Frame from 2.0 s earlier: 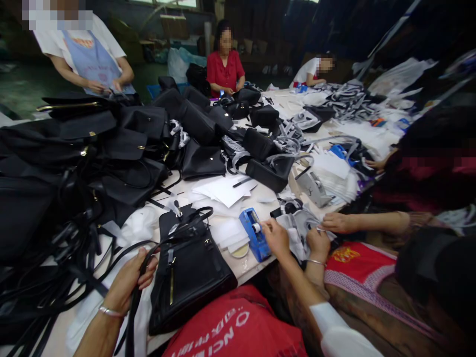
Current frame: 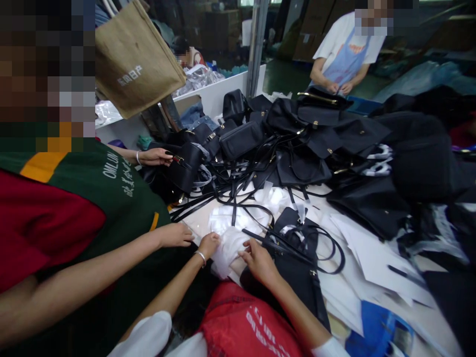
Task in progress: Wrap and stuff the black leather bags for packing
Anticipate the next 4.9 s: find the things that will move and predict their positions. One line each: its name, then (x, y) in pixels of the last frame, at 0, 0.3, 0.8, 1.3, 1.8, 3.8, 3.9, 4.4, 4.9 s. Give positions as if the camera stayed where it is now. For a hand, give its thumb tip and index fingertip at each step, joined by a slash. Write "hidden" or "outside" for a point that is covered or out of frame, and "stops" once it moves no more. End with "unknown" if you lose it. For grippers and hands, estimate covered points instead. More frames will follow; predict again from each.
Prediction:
black leather bag with long straps: (292, 273) (292, 273) (292, 273) (292, 273) (292, 273) (292, 273) (292, 273) (292, 273) (285, 264)
clear plastic strap sleeve: (229, 250) (226, 247) (224, 244) (219, 248) (205, 246) (242, 235) (244, 235) (245, 240) (240, 238)
right hand: (242, 252)/(245, 248) (226, 251)/(232, 244) (233, 245)/(235, 247) (228, 238)/(230, 238) (218, 251)/(216, 249) (258, 226)/(258, 234) (257, 228)/(256, 236) (250, 231)/(252, 237) (263, 214)/(265, 214)

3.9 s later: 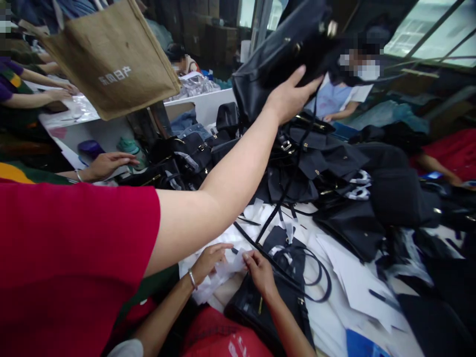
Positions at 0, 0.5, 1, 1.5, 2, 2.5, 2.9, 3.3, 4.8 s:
clear plastic strap sleeve: (232, 262) (233, 268) (228, 264) (236, 260) (238, 267) (239, 269) (240, 269) (242, 268) (256, 264)
left hand: (219, 247)/(225, 248) (237, 260)/(234, 263) (231, 254)/(227, 257) (241, 252)/(238, 256) (244, 259)/(243, 263) (247, 262)/(242, 267) (248, 263)/(242, 266) (249, 264)/(243, 267) (256, 262)/(252, 265)
right hand: (247, 254)/(245, 262) (240, 258)/(240, 264) (253, 235)/(255, 235) (271, 248)/(268, 252) (285, 262)/(280, 263) (287, 263)/(281, 264) (286, 262)/(280, 262) (288, 263)/(281, 264) (268, 267)/(265, 260)

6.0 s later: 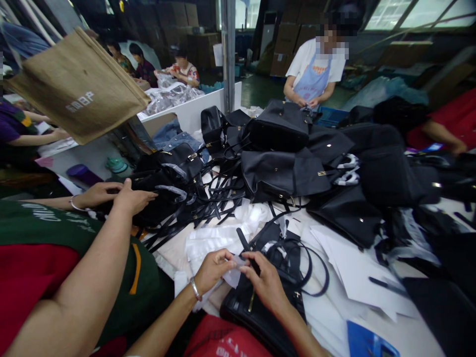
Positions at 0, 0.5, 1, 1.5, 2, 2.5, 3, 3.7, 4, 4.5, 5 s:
clear plastic strap sleeve: (237, 265) (234, 263) (233, 262) (242, 269) (242, 275) (244, 278) (238, 253) (242, 241) stops
clear plastic strap sleeve: hidden hidden hidden hidden hidden hidden (224, 268) (230, 262) (227, 263) (218, 274) (213, 272)
left hand: (237, 264)/(235, 265) (234, 263)/(232, 264) (235, 263)/(234, 265) (242, 268)/(244, 272) (242, 270)/(242, 276) (244, 273)/(243, 279) (227, 249)/(230, 252) (227, 247)/(232, 260) (234, 270)/(232, 267) (227, 264)/(228, 270) (222, 259)/(222, 265)
right hand: (247, 266)/(244, 257) (278, 267)/(268, 261) (274, 269)/(262, 263) (267, 271)/(256, 265) (263, 274)/(259, 269) (257, 281)/(252, 274) (250, 255)/(250, 258) (234, 259)/(236, 260) (232, 260)/(238, 268) (238, 252)/(240, 257) (251, 254)/(251, 258)

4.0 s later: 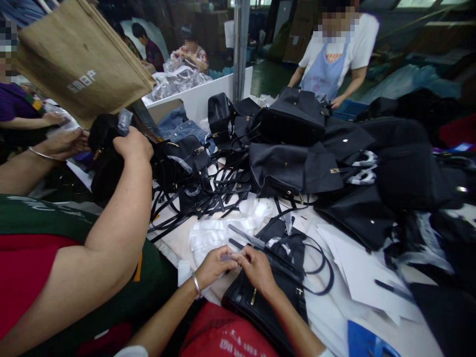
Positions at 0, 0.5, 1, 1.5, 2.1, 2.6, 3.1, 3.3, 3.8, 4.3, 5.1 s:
black leather bag with long straps: (271, 286) (269, 284) (266, 282) (269, 285) (269, 283) (271, 285) (272, 278) (272, 275) (275, 270) (270, 275) (264, 265)
clear plastic strap sleeve: (231, 258) (222, 268) (217, 266) (221, 266) (235, 259) (241, 267) (242, 262) (243, 260) (253, 256) (248, 248) (245, 263)
left hand: (238, 265)/(236, 262) (231, 259)/(231, 264) (226, 254)/(225, 259) (230, 256)/(229, 260) (233, 258)/(234, 258) (241, 267)/(239, 269) (237, 260)/(238, 264) (236, 260)/(237, 262) (250, 257)/(250, 258) (243, 242)/(244, 245) (245, 262)/(247, 257)
right hand: (236, 255)/(242, 263) (242, 247)/(244, 251) (256, 250)/(255, 254) (260, 256)/(258, 257) (260, 264)/(256, 263) (247, 273)/(242, 260) (255, 266)/(253, 263) (257, 263)/(253, 260) (261, 261)/(255, 253) (260, 242)/(262, 241) (248, 265)/(250, 273)

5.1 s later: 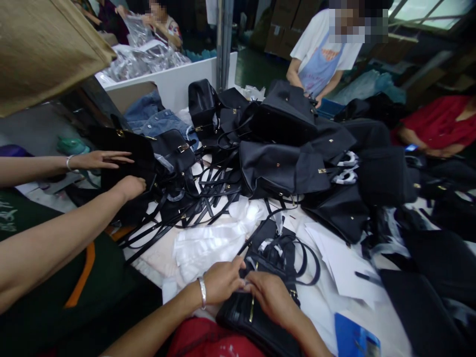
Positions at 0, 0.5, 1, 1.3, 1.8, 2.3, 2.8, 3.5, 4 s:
black leather bag with long straps: (264, 283) (272, 288) (282, 344) outside outside outside outside outside outside
clear plastic strap sleeve: (244, 284) (230, 333) outside outside outside outside outside outside outside
left hand: (244, 283)/(245, 274) (218, 298)/(199, 314) unknown
right hand: (248, 287)/(249, 294) (269, 355)/outside (261, 348)/(264, 347) outside outside outside outside outside outside

